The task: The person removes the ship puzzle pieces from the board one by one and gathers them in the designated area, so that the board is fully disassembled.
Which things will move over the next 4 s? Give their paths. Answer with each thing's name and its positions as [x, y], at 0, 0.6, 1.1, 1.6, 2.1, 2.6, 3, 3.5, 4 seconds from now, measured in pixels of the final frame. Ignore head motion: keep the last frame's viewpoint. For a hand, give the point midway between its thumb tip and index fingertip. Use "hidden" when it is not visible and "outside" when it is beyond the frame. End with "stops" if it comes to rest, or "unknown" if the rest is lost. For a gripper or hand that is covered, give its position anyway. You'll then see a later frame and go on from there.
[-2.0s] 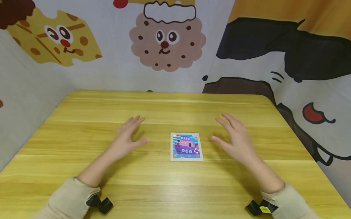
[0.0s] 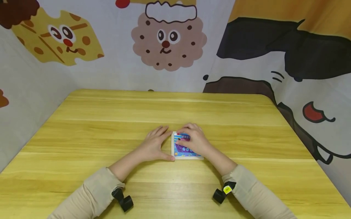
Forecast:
puzzle piece with striped sky and red spot: [178, 137] [178, 137] [178, 137] [178, 137] [178, 137] [177, 136] [178, 136] [178, 136] [186, 131]
right hand: [177, 138] [177, 138] [177, 138] [176, 137] [176, 137] [176, 137] [177, 136] [179, 134] [188, 129]

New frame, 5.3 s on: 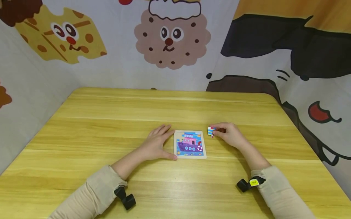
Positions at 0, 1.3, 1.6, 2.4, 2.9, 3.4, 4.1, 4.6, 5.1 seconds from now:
right hand: [213, 130] [204, 131] [198, 134] [188, 138] [187, 139] [186, 138] [187, 138] [187, 137] [188, 135]

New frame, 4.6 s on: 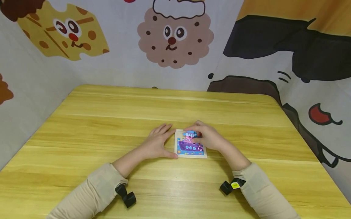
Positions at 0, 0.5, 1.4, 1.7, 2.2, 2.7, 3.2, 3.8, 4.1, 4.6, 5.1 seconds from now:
puzzle piece with ship cabin windows: [190, 135] [190, 135] [203, 135] [212, 135] [222, 132] stops
right hand: [188, 136] [190, 134] [205, 134] [215, 133] [225, 130] [227, 130] [225, 131] [225, 130] [225, 129] [215, 131] [202, 135]

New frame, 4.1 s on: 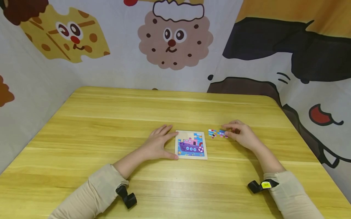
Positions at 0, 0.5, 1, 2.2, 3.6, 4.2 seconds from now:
right hand: [225, 130] [215, 132] [203, 135] [197, 139] [197, 138] [198, 136]

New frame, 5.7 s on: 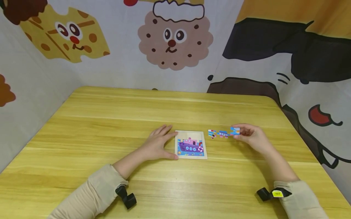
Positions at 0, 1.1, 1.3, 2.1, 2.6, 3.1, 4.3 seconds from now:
right hand: [234, 131] [235, 133] [235, 134] [236, 131] [223, 132] [203, 140] [184, 145]

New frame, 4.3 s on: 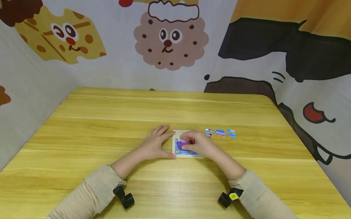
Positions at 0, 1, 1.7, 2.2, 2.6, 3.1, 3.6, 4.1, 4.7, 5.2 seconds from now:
puzzle piece with purple ship bow: [180, 144] [180, 143] [180, 144] [182, 144] [191, 142] [205, 142] [211, 143] stops
right hand: [182, 144] [181, 145] [182, 144] [186, 143] [195, 142] [210, 142] [215, 143] stops

